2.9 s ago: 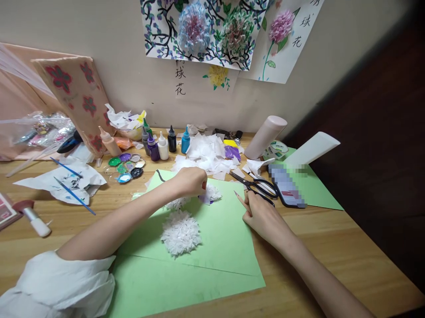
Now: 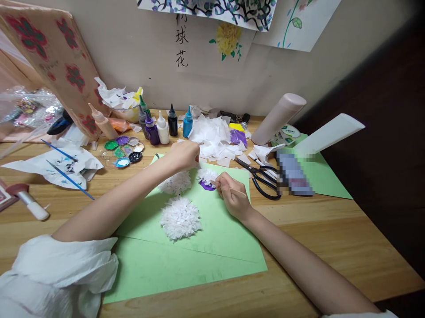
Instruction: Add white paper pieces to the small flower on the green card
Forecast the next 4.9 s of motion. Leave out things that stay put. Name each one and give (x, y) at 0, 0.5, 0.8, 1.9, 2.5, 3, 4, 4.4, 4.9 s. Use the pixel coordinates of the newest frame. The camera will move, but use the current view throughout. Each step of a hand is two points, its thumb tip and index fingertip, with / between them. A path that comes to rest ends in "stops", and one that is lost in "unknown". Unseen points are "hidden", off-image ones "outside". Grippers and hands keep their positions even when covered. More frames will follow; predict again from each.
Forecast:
flat wooden stick: (231, 191) (238, 193) (235, 195) (228, 197) (227, 169) (252, 184) (254, 185) (224, 188) (225, 184)
small white paper piece: hidden hidden hidden hidden hidden (197, 162) (197, 181) (188, 170) (198, 179)
left hand: (198, 165)/(196, 163) (196, 165)/(195, 164) (196, 165)/(195, 164) (195, 165)/(194, 164) (199, 165)/(195, 158) (194, 159)/(193, 152) (197, 177)/(196, 176) (186, 166)/(189, 164) (196, 178)/(197, 176)
right hand: (221, 178)/(218, 189) (233, 180)/(224, 193) (228, 183)/(222, 195) (220, 188)/(216, 197) (222, 160)/(217, 175) (255, 172)/(245, 184) (250, 173)/(240, 185) (213, 179)/(211, 191) (214, 175)/(211, 185)

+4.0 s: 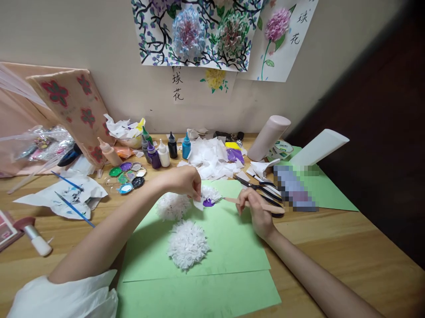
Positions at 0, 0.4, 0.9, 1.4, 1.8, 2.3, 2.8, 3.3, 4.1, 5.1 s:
flat wooden stick: (254, 205) (225, 210) (226, 205) (223, 205) (227, 210) (221, 211) (215, 199) (219, 200) (216, 195) (223, 188)
small white paper piece: (199, 203) (189, 193) (200, 201) (202, 198) (202, 197) (203, 199) hidden hidden hidden hidden
left hand: (198, 200)/(197, 198) (188, 189)/(190, 186) (198, 200)/(198, 198) (200, 200)/(199, 195) (197, 195)/(198, 193) (197, 194)/(197, 191) (188, 191)/(191, 191) (189, 190)/(190, 190) (188, 190)/(190, 191) (178, 178)/(178, 178)
right hand: (248, 193)/(241, 205) (214, 201)/(213, 213) (215, 196)/(212, 206) (214, 198)/(213, 207) (220, 201)/(216, 210) (211, 203)/(211, 212) (207, 189)/(212, 202) (212, 192)/(213, 205) (210, 186)/(210, 199) (230, 172)/(231, 187)

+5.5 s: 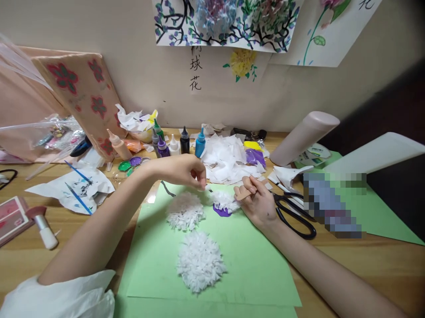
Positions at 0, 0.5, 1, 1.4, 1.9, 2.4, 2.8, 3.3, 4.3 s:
flat wooden stick: (250, 192) (260, 224) (257, 219) (261, 233) (251, 224) (253, 217) (253, 228) (252, 225) (267, 194)
small white paper piece: (203, 196) (219, 216) (225, 214) (226, 210) (225, 208) hidden hidden hidden hidden
left hand: (204, 190)/(202, 189) (214, 207)/(217, 208) (219, 206)/(221, 208) (218, 203)/(219, 203) (214, 190)/(214, 192) (204, 187)/(205, 188) (203, 188)/(206, 189) (204, 187)/(206, 189) (204, 181)/(205, 180)
right hand: (252, 174)/(254, 193) (252, 212)/(247, 227) (248, 206)/(244, 221) (252, 221)/(246, 233) (239, 212)/(237, 223) (243, 204)/(240, 219) (244, 216)/(242, 233) (240, 211)/(237, 226) (269, 180)/(263, 197)

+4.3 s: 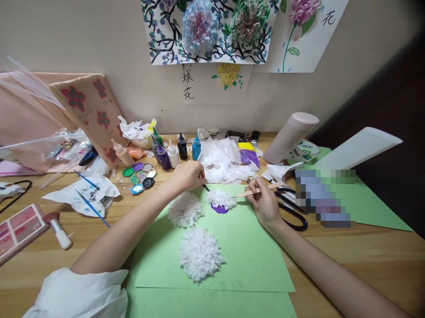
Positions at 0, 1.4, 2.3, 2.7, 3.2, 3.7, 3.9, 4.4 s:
small white paper piece: hidden (200, 179) (229, 186) (234, 188) stops
left hand: (201, 181)/(202, 180) (202, 174)/(199, 169) (226, 186)/(222, 186) (236, 185)/(230, 183) (232, 183)/(226, 187) (232, 186)/(229, 188) (232, 187)/(227, 188) (230, 186)/(226, 190)
right hand: (258, 177)/(255, 193) (254, 171)/(255, 186) (234, 190)/(245, 190) (239, 184)/(249, 189) (238, 186)/(247, 187) (237, 186)/(247, 188) (238, 185)/(246, 187) (236, 189)/(249, 187)

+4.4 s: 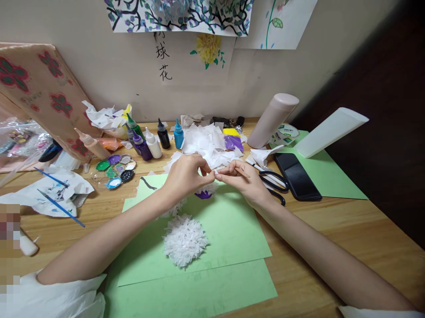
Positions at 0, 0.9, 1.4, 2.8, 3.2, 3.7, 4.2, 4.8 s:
flat wooden stick: (239, 172) (241, 173) (243, 170) (253, 185) (236, 202) (243, 200) (232, 202) (232, 194)
small white paper piece: (215, 174) (216, 175) (217, 173) (214, 203) (202, 200) (210, 194) (206, 191) hidden
left hand: (212, 173)/(208, 178) (214, 174)/(210, 178) (214, 171)/(215, 172) (215, 196)/(214, 199) (202, 194)/(204, 198) (208, 189)/(207, 192) (207, 186)/(205, 189) (187, 176)/(186, 177)
right hand: (217, 175)/(230, 173) (219, 174)/(236, 172) (221, 173)/(236, 171) (245, 175)/(243, 174) (227, 195)/(223, 204) (234, 191)/(230, 200) (224, 195)/(223, 204) (224, 185)/(223, 196)

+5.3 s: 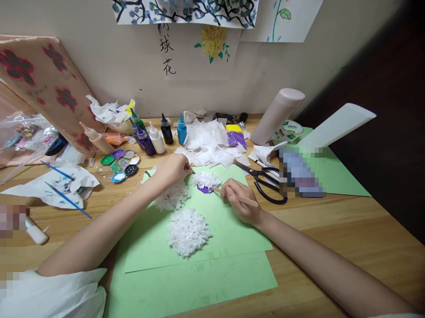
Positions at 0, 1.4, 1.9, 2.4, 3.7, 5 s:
small white paper piece: hidden hidden (184, 161) (183, 161) (200, 195) (206, 190)
left hand: (189, 171)/(188, 173) (190, 170)/(187, 172) (183, 167)/(180, 160) (181, 164)/(178, 163) (198, 192)/(199, 193) (200, 184)/(202, 186)

